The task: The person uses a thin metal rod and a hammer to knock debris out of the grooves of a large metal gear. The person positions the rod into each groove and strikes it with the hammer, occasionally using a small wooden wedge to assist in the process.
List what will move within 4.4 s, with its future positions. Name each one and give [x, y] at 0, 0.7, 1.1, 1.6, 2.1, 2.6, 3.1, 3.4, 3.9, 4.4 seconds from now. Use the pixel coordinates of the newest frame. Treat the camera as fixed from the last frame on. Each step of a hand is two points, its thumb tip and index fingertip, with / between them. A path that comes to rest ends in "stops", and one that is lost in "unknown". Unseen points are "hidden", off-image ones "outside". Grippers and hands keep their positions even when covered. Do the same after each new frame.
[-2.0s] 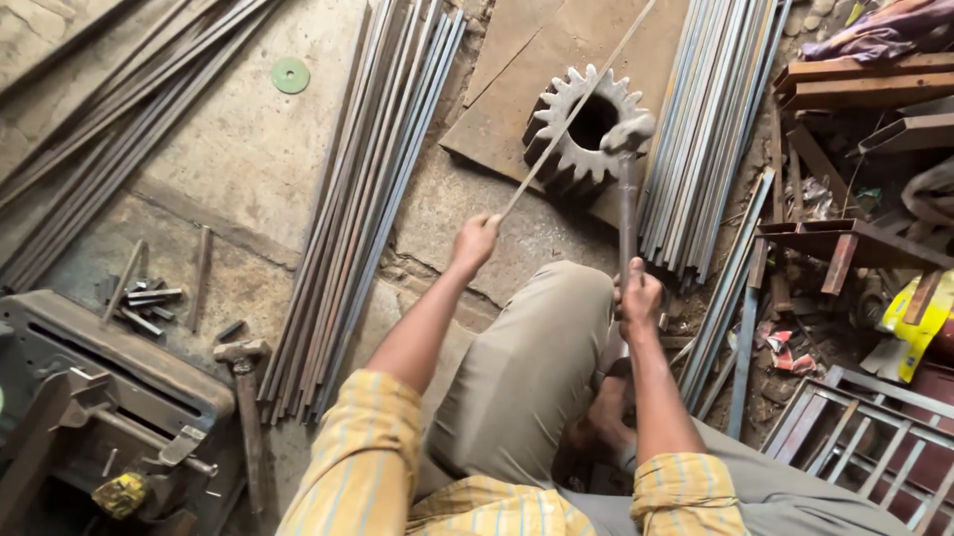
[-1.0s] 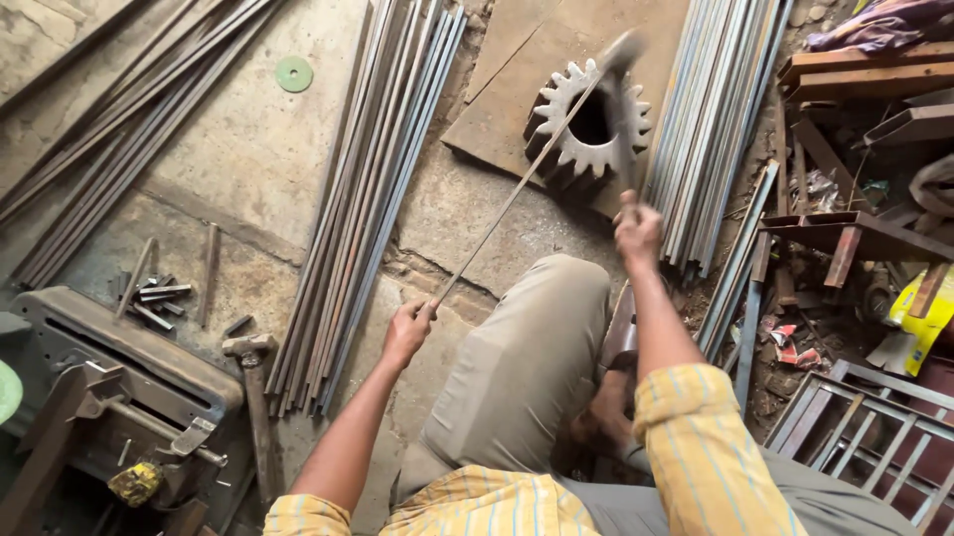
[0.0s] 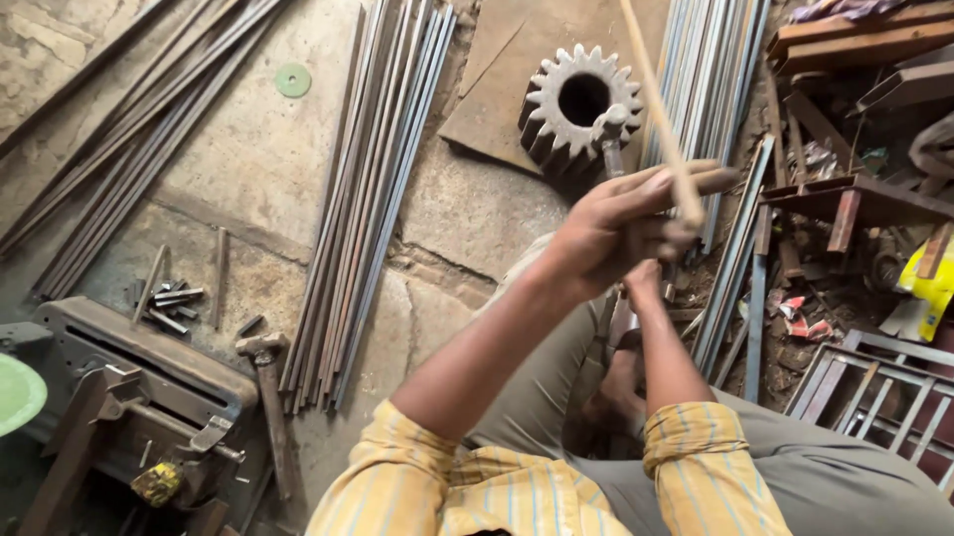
long thin metal rod: [650, 86] [652, 70] [575, 98] [522, 136] [526, 151] [637, 68] [630, 69] [543, 127] [509, 163] [491, 195]
hammer with metal handle: [613, 168] [609, 163] [624, 190] [652, 82] [606, 171] [626, 185] [623, 202] [620, 184] [634, 97] [614, 93]
left hand: [663, 172]/[706, 163] [668, 131]/[710, 146] [566, 167]/[576, 186] [471, 231]/[473, 245] [485, 236]/[486, 250] [641, 97]/[672, 108] [618, 86]/[656, 103] [524, 169]/[527, 180] [454, 253]/[458, 265] [437, 284]/[441, 295]
right hand: [622, 250]/[620, 254] [614, 253]/[617, 249] [638, 229]/[624, 257] [637, 166]/[620, 188] [615, 205]/[611, 235] [629, 233]/[624, 257] [625, 225]/[620, 257] [633, 218]/[621, 248] [632, 160]/[622, 185] [619, 145]/[615, 173]

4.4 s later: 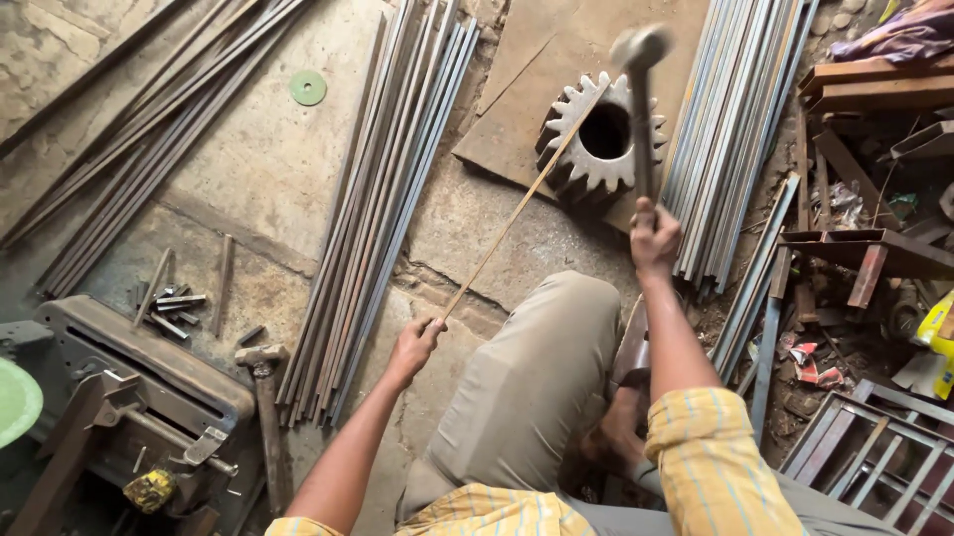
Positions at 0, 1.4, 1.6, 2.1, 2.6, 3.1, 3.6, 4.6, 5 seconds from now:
long thin metal rod: [504, 231] [396, 84] [229, 43] [633, 172] [746, 220] [753, 198] [741, 195] [536, 183] [543, 185]
hammer with metal handle: [642, 141] [635, 207] [639, 215] [626, 213] [622, 204] [630, 215] [626, 214] [708, 153] [641, 165]
left hand: [441, 319]/[445, 329] [410, 158]/[446, 183] [469, 72]/[503, 63] [614, 217]/[619, 195] [740, 317]/[779, 297] [755, 291]/[792, 308] [761, 274]/[787, 312] [438, 314]/[432, 315] [438, 330]/[433, 330]
right hand: [643, 197]/[636, 223] [640, 245]/[633, 279] [641, 247]/[632, 280] [631, 246]/[622, 278] [632, 278]/[644, 267] [663, 284]/[677, 265] [644, 271]/[647, 281] [684, 239]/[661, 254] [643, 217]/[630, 246]

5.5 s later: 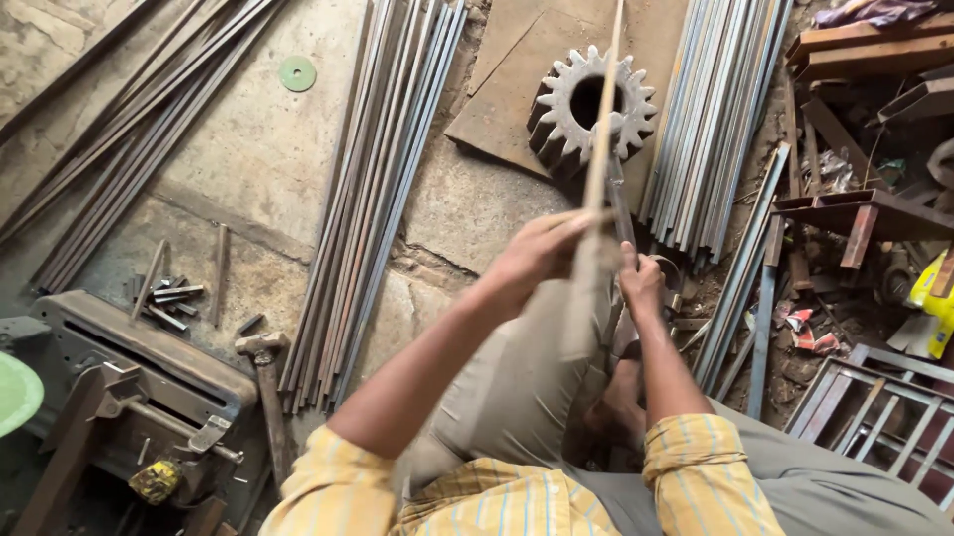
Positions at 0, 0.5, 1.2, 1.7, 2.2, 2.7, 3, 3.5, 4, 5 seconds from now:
long thin metal rod: [602, 141] [697, 132] [676, 114] [527, 172] [489, 210] [470, 250] [468, 255] [456, 268] [447, 275] [442, 267]
hammer with metal handle: [620, 205] [616, 187] [614, 182] [624, 205] [636, 114] [623, 106] [646, 68] [633, 130] [698, 158] [641, 152]
left hand: [586, 224]/[608, 222] [697, 159]/[731, 184] [679, 147]/[707, 180] [490, 233]/[490, 246] [414, 323]/[416, 332] [407, 343]/[410, 353] [404, 350]/[407, 365] [400, 350]/[395, 376] [386, 343]/[376, 365] [372, 348]/[361, 370]
right hand: [625, 251]/[631, 265] [629, 259]/[631, 243] [626, 251]/[625, 261] [638, 237]/[623, 267] [637, 177]/[626, 202] [635, 154]/[628, 187] [655, 123]/[637, 159] [627, 161]/[618, 194] [681, 212]/[696, 212] [644, 205]/[660, 205]

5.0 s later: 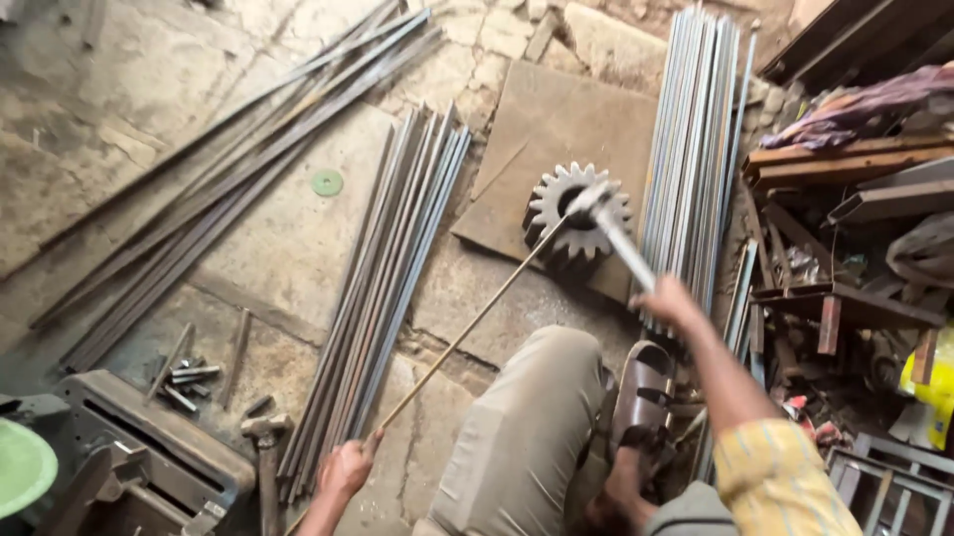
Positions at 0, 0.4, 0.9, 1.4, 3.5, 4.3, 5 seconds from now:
long thin metal rod: [446, 354] [492, 279] [533, 222] [530, 219] [536, 226] [525, 239] [536, 222]
hammer with metal handle: [626, 250] [598, 295] hidden hidden hidden hidden hidden
left hand: [374, 435]/[362, 459] [450, 339]/[437, 325] [458, 327]/[454, 324] [452, 324]/[448, 322] [449, 343]/[443, 338] [433, 357]/[424, 374] [448, 335]/[445, 330]
right hand: [632, 297]/[647, 297] [586, 339]/[591, 344] [570, 352]/[578, 348] [573, 355]/[577, 348] unknown

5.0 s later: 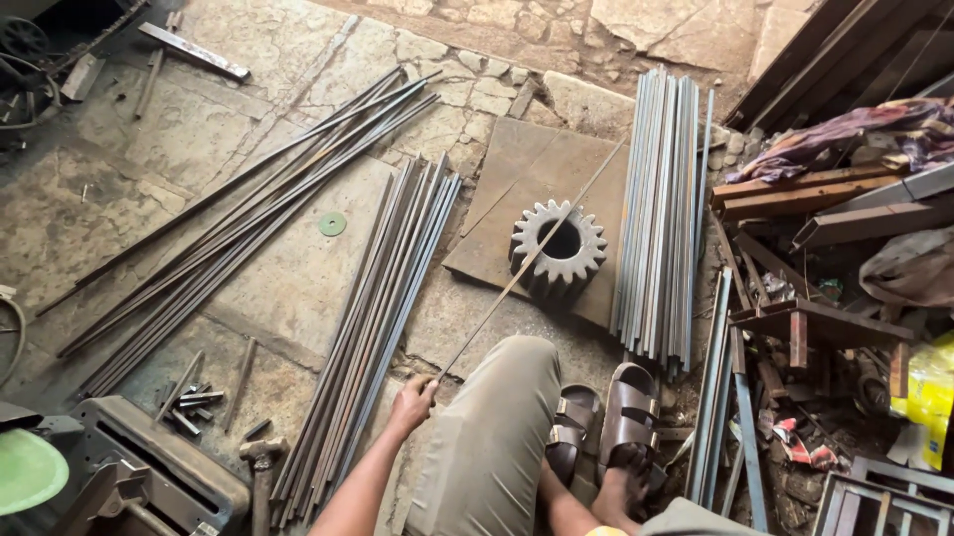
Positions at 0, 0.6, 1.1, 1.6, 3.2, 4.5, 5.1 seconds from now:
left hand: [437, 380]/[435, 377] [428, 374]/[425, 371] [439, 367]/[433, 365] [431, 387]/[426, 383] [432, 390]/[436, 403] [425, 392]/[428, 404] [422, 391]/[425, 404]
right hand: [530, 428]/[516, 433] [616, 279]/[608, 277] outside [609, 365]/[598, 378] [553, 390]/[556, 377] [550, 436]/[564, 412] [551, 434]/[545, 416]

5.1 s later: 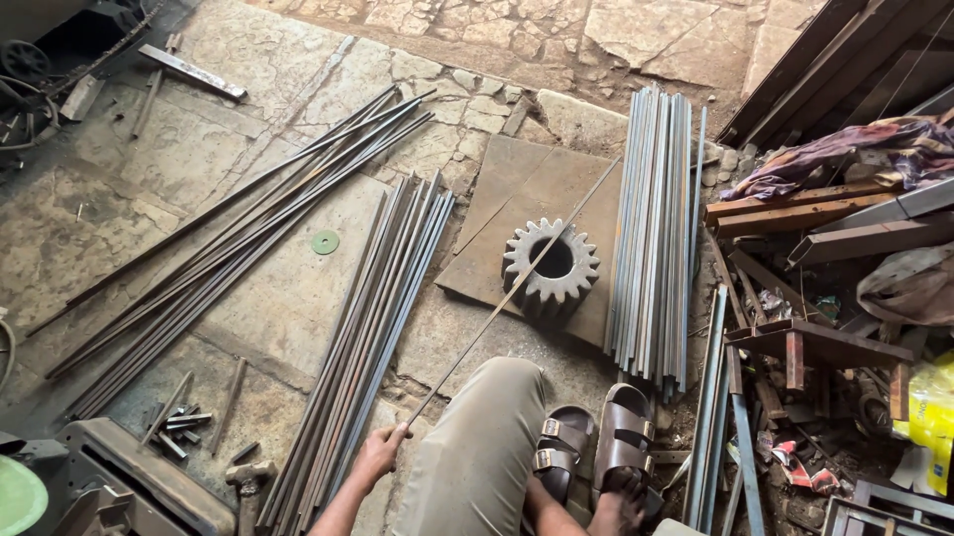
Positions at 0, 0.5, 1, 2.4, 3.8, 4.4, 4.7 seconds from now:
right hand: [533, 471]/[528, 451] [536, 460]/[527, 453] [542, 454]/[529, 457] [554, 390]/[565, 376] [558, 394]/[567, 378] stops

